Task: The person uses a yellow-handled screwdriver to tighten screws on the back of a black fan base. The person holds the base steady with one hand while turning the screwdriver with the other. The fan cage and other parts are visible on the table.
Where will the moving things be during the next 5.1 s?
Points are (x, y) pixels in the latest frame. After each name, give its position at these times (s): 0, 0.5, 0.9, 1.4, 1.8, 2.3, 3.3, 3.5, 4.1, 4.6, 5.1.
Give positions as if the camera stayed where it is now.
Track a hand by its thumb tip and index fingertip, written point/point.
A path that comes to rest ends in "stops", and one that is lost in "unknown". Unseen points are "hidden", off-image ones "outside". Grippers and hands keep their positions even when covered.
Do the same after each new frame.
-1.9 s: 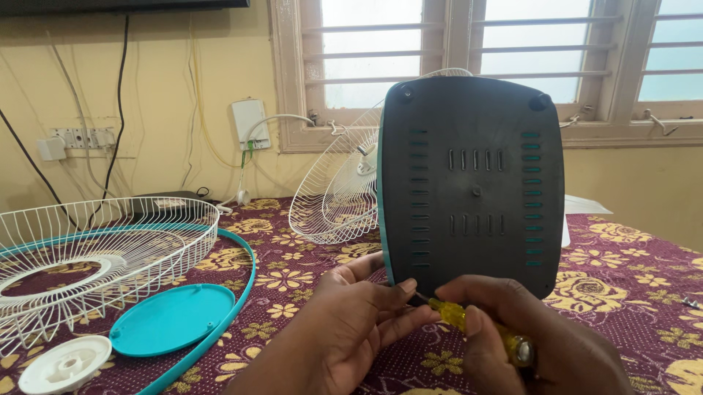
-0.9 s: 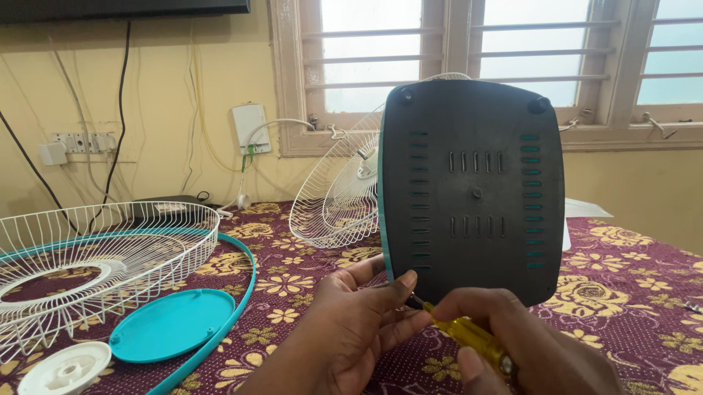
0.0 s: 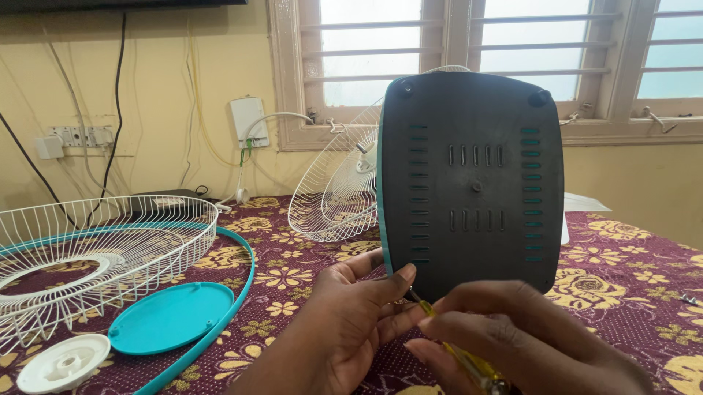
yellow-handled screwdriver: (458, 348) (429, 344) (428, 350) (425, 362) (435, 352) (434, 356) (426, 348) (424, 348) (424, 347) (425, 325) (425, 347)
right hand: (429, 363)/(441, 339) (441, 376)/(424, 319) (455, 366)/(412, 329) (435, 380)/(406, 324) (408, 363)/(402, 337) (437, 379)/(406, 324) (445, 391)/(420, 353) (459, 388)/(422, 342) (444, 381)/(424, 343) (456, 386)/(429, 339) (449, 380)/(449, 368)

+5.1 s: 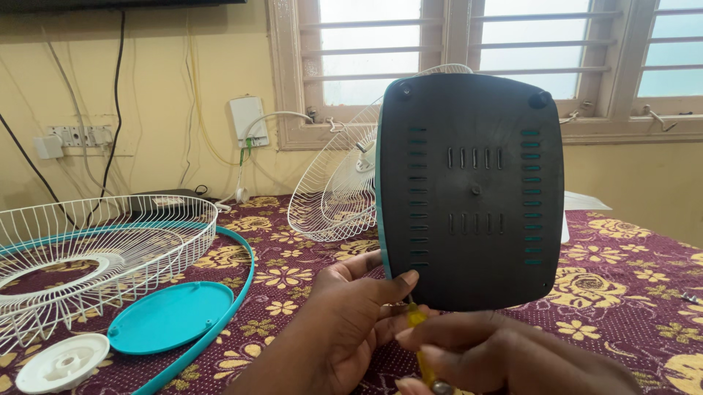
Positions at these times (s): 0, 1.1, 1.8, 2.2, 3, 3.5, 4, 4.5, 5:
yellow-handled screwdriver: (424, 347) (433, 337) (424, 339) (420, 334) (420, 353) (439, 342) (419, 320) (411, 335) (412, 338)
left hand: (412, 266)/(408, 260) (401, 279)/(414, 263) (399, 280)/(407, 261) (398, 281)/(407, 262) (405, 279)/(412, 263) (402, 281)/(407, 262) (401, 281)/(408, 261) (398, 290)/(406, 265) (401, 292)/(403, 263)
right hand: (448, 379)/(449, 367) (460, 386)/(434, 341) (447, 375)/(451, 369) (447, 390)/(424, 357) (445, 374)/(455, 378) (458, 365)/(480, 374) (453, 384)/(425, 356) (434, 379)/(404, 353) (459, 344)/(427, 345)

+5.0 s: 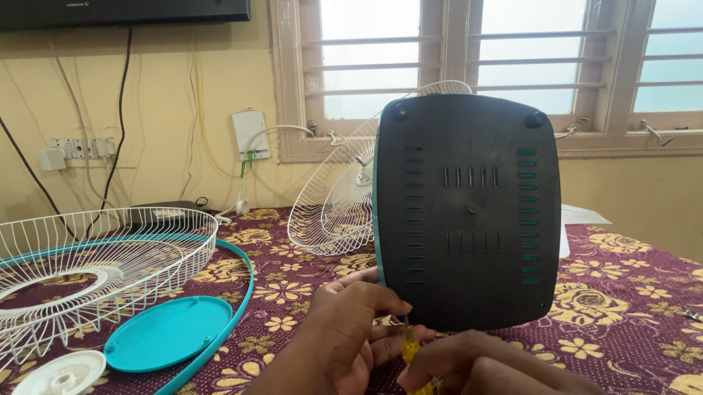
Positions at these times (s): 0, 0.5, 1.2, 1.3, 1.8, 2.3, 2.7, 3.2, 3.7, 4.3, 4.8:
yellow-handled screwdriver: (412, 353) (414, 351) (407, 354) (409, 359) (418, 347) (415, 346) (407, 347) (425, 356) (455, 365) (449, 343) (456, 357)
left hand: (401, 306)/(403, 277) (401, 301)/(410, 278) (402, 296)/(413, 277) (402, 296)/(411, 280) (400, 295)/(409, 277) (396, 300)/(407, 280) (398, 299)/(407, 281) (398, 293)/(404, 279) (392, 301)/(414, 273) (392, 296)/(409, 277) (395, 290)/(410, 277)
right hand: (459, 360)/(427, 360) outside/(411, 380) outside outside outside/(431, 380) outside/(405, 391) outside/(405, 393) outside/(425, 377) (458, 392)/(460, 367) (447, 338)/(442, 293) (457, 378)/(454, 328)

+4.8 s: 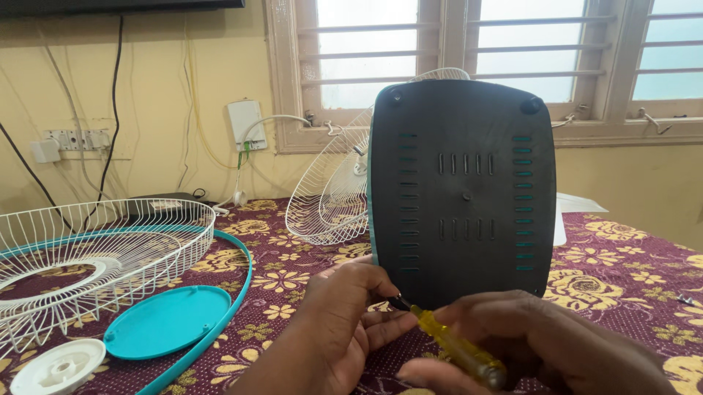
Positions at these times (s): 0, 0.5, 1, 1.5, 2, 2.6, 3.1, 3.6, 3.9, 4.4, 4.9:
yellow-handled screwdriver: (453, 345) (443, 331) (448, 348) (439, 353) (414, 354) (447, 348) (463, 337) (456, 338) stops
left hand: (392, 279)/(407, 266) (394, 278)/(399, 276) (397, 280)/(407, 267) (398, 280)/(402, 266) (392, 281)/(395, 275) (384, 275)/(395, 268) (382, 277)/(401, 275) (382, 274)/(396, 271) (383, 270)/(399, 272) (383, 272)/(395, 271) (381, 272)/(393, 271)
right hand: (454, 364)/(451, 315) (476, 363)/(465, 325) (456, 321)/(454, 294) (451, 394)/(447, 362) (416, 345)/(392, 304) (467, 311)/(477, 305) (488, 346)/(483, 345) (474, 352)/(474, 347) (433, 351)/(483, 374) (442, 341)/(515, 361) (428, 339)/(500, 355)

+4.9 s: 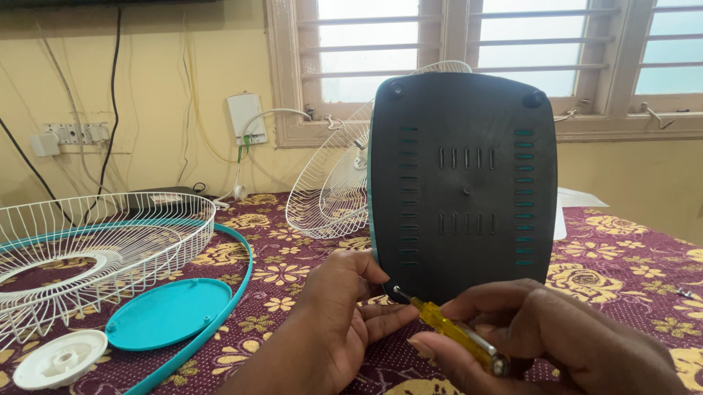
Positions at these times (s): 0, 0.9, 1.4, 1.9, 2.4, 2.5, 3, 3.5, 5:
yellow-handled screwdriver: (456, 332) (432, 336) (453, 340) (419, 343) (409, 343) (407, 331) (417, 339) (422, 336) (425, 322)
left hand: (381, 266)/(394, 265) (386, 280)/(399, 263) (394, 274)/(402, 258) (393, 278)/(395, 269) (396, 280)/(401, 265) (397, 280)/(408, 264) (396, 286)/(402, 265) (394, 275)/(401, 258) (397, 275)/(395, 268)
right hand: (428, 331)/(500, 346) (443, 372)/(430, 310) (441, 358)/(450, 311) (448, 388)/(417, 338) (439, 382)/(405, 344) (441, 387)/(408, 350) (465, 318)/(436, 323) (446, 362)/(445, 352) (455, 393)/(432, 361)

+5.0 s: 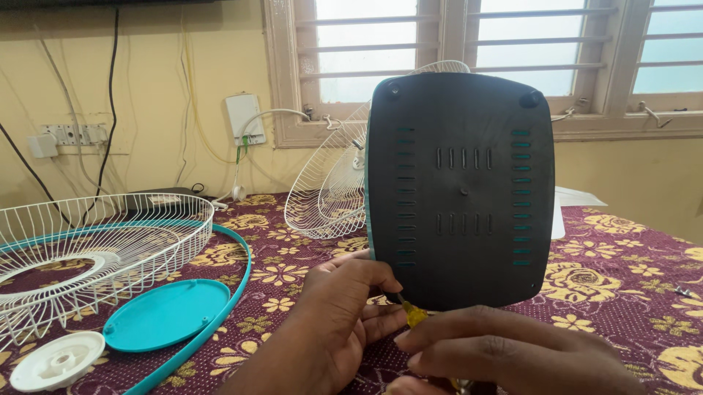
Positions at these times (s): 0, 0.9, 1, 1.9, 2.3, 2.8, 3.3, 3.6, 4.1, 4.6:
yellow-handled screwdriver: (422, 325) (429, 344) (429, 341) (421, 336) (439, 346) (445, 345) (439, 306) (442, 327) (439, 309) (435, 341)
left hand: (394, 277)/(392, 270) (381, 270)/(398, 265) (386, 276)/(396, 267) (390, 278)/(392, 271) (389, 271)/(388, 269) (388, 275)/(387, 272) (389, 273)/(397, 268) (390, 272)/(394, 266) (392, 275)/(406, 269) (391, 274)/(394, 269)
right hand: outside/(429, 364) (471, 372)/(471, 369) (472, 381)/(455, 360) (437, 381)/(430, 331) (473, 335)/(452, 306) (465, 370)/(441, 333) (466, 332)/(474, 300) (457, 323)/(470, 320) (458, 330)/(447, 285) (441, 336)/(444, 315)

